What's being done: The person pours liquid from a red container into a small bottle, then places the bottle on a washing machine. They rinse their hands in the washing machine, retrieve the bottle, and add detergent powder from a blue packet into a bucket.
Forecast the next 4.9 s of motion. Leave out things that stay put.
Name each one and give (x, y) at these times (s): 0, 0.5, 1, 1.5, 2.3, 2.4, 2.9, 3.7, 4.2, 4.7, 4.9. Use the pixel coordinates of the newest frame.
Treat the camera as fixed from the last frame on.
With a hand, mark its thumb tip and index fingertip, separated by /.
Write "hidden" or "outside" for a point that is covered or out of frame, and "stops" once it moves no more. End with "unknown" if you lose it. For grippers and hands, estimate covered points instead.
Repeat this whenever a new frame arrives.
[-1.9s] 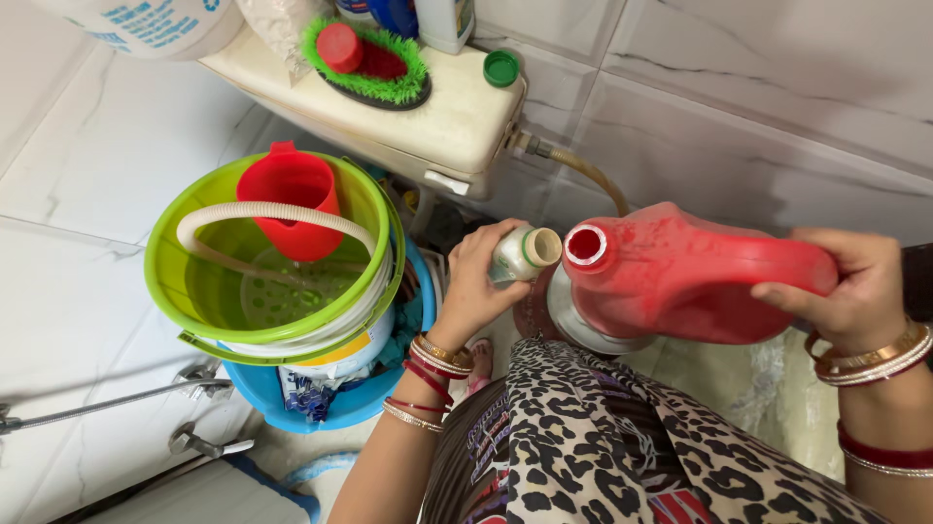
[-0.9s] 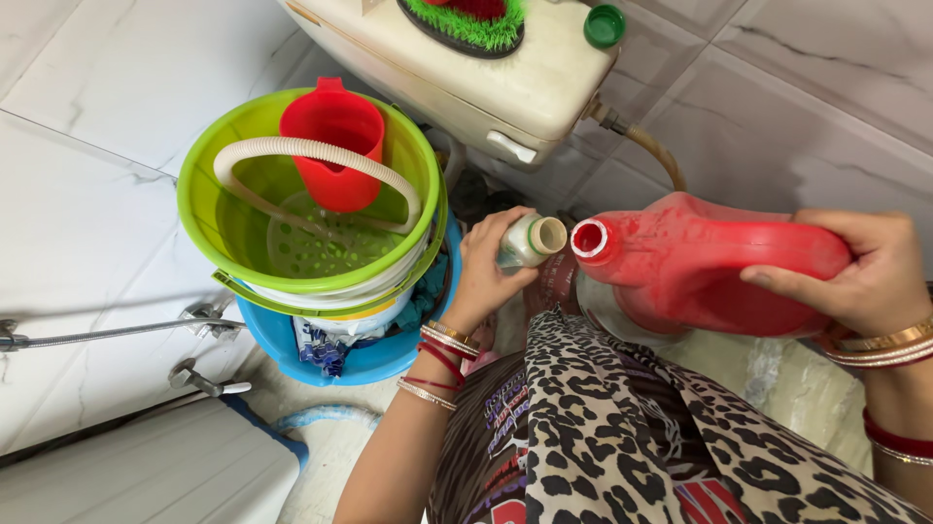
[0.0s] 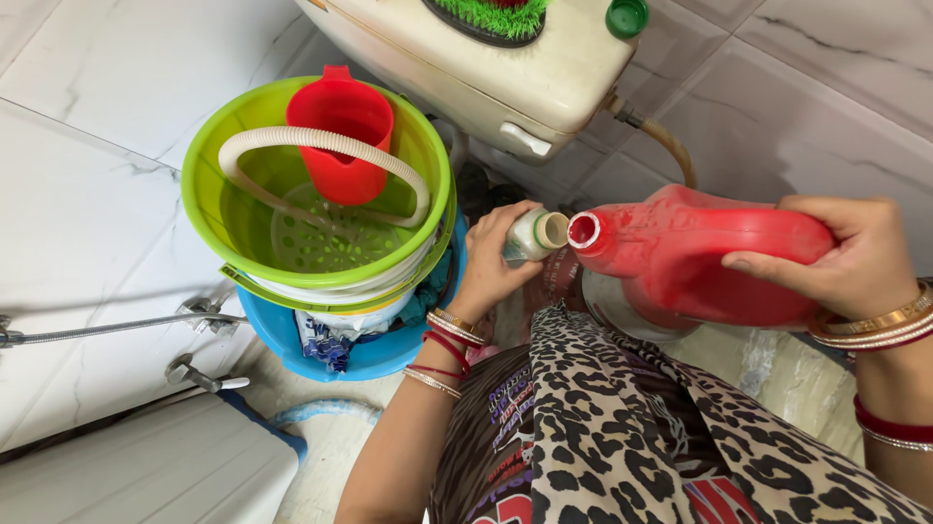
large red plastic jug: (688, 259) (683, 253) (679, 254) (675, 254) (667, 252) (667, 252) (665, 251) stops
right hand: (739, 263)/(761, 237) (725, 257)/(750, 235) (720, 258)/(745, 236) (714, 258)/(739, 232) (701, 255)/(724, 228) (700, 257)/(723, 230) (700, 256)/(721, 230) (696, 258)/(725, 233) stops

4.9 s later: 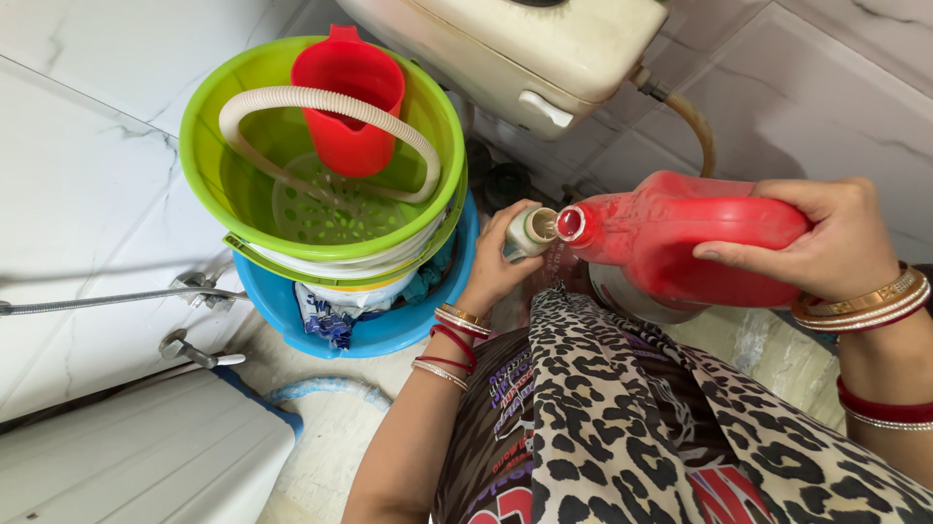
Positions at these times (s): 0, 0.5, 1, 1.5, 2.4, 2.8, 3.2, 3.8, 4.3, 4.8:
large red plastic jug: (676, 242) (672, 243) (674, 242) (688, 242) (678, 243) (670, 244) (671, 244) (749, 255) (771, 286) (790, 288)
small translucent bottle with green label: (528, 233) (525, 236) (525, 235) (535, 235) (529, 235) (525, 237) (525, 237) (588, 231) (593, 203) (664, 142)
left hand: (541, 260)/(533, 205) (539, 263)/(532, 207) (540, 263)/(531, 207) (547, 262)/(539, 206) (543, 264)/(534, 207) (538, 265)/(530, 209) (541, 265)/(532, 209) (596, 261)/(595, 195) (604, 238)/(603, 165) (673, 191)/(677, 96)
right hand: (708, 249)/(747, 225) (705, 253)/(735, 228) (705, 254)/(738, 227) (724, 255)/(754, 226) (711, 256)/(745, 228) (701, 257)/(734, 229) (702, 257)/(737, 227) (823, 274)/(849, 264) (922, 351)/(888, 367) (911, 362)/(880, 367)

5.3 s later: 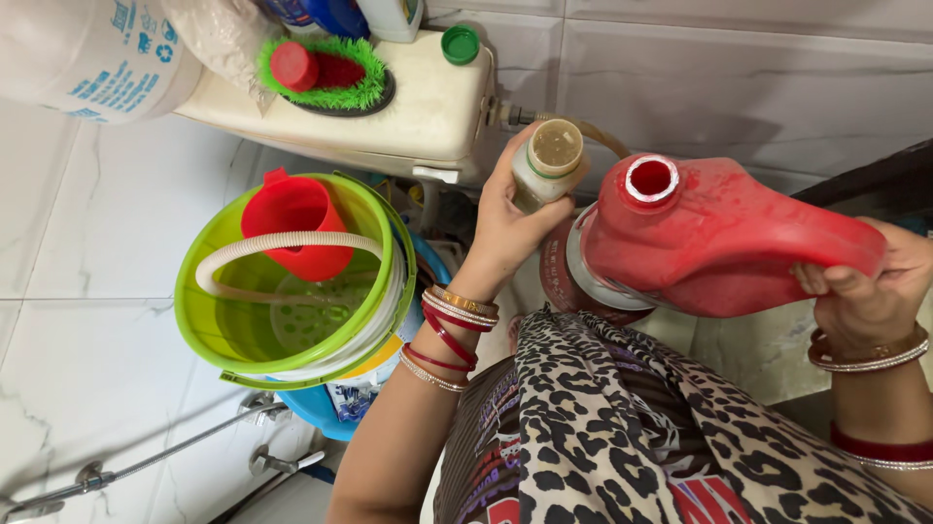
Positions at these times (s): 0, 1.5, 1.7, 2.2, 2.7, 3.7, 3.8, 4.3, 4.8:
small translucent bottle with green label: (545, 167) (588, 162) (589, 160) (584, 169) (580, 178) (381, 41) (383, 35) (385, 36) (407, 50)
left hand: (568, 203)/(548, 125) (585, 204)/(593, 117) (582, 204)/(593, 115) (587, 211)/(578, 127) (586, 220)/(576, 141) (403, 54)/outside (405, 48)/outside (418, 58)/outside (420, 59)/outside

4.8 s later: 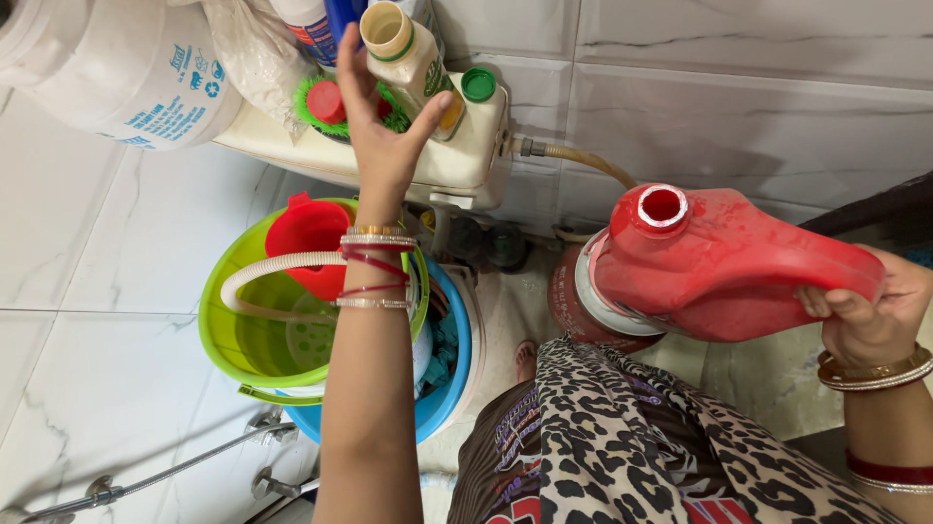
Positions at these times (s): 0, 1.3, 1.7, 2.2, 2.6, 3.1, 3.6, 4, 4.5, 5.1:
large red plastic jug: (717, 265) (782, 263) stops
left hand: (443, 93)/(349, 33) (599, 285)/(605, 266) (615, 283)/(616, 259) (642, 277)/(631, 237) (678, 275)/(643, 234) (709, 257)/(655, 214) (742, 244)/(687, 176) (755, 230)/(725, 132) (769, 261)/(795, 148) (753, 233)/(760, 129)
right hand: (831, 293)/(824, 295) outside outside outside/(922, 305) outside/(919, 301) outside/(910, 296) outside/(901, 299) outside/(888, 291) (928, 271)/(888, 284) (928, 267)/(888, 277)

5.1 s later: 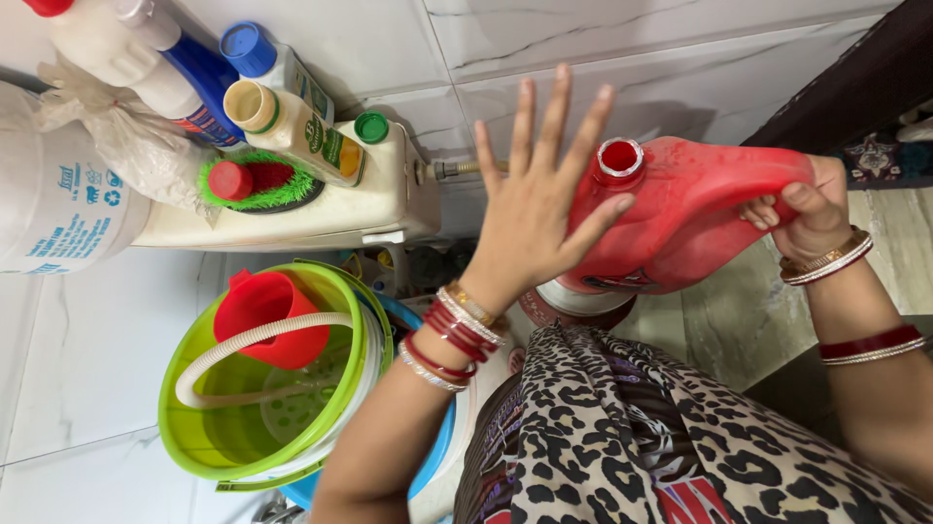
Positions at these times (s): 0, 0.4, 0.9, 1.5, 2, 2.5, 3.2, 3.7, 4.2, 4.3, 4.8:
red screw cap: (229, 180) (229, 180) (229, 180) (229, 180) (229, 180) (229, 180) (229, 180) (201, 175) (510, 179) (601, 180) (620, 163)
left hand: (619, 204)/(593, 109) (536, 161)/(597, 129) (614, 216)/(599, 141) (624, 194)/(616, 126) (607, 242)/(536, 170) (701, 225)/(597, 143) (529, 238)/(513, 195) (222, 168)/(118, 148) (572, 242)/(530, 173) (626, 208)/(576, 125) (625, 193)/(641, 115)

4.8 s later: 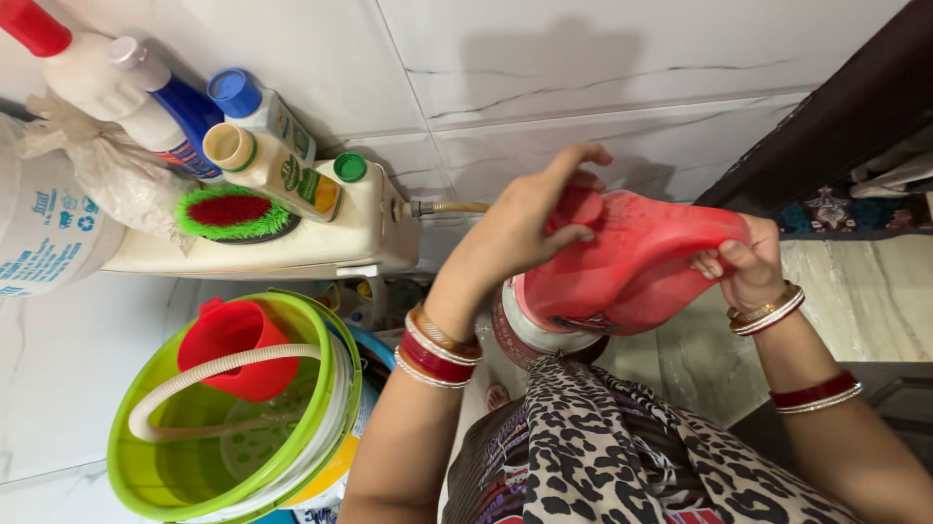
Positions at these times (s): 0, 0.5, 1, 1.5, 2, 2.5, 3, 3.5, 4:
red screw cap: (579, 208) (575, 197) (574, 198) (577, 199) (576, 199) (569, 174) (580, 195) (584, 200) (611, 201)
left hand: (580, 236)/(592, 167) (600, 222)/(559, 137) (581, 228)/(552, 131) (600, 209)/(525, 117) (600, 221)/(496, 121) (588, 200)/(527, 97) (570, 227)/(555, 111) (490, 166)/(426, 91) (660, 192)/(622, 128)

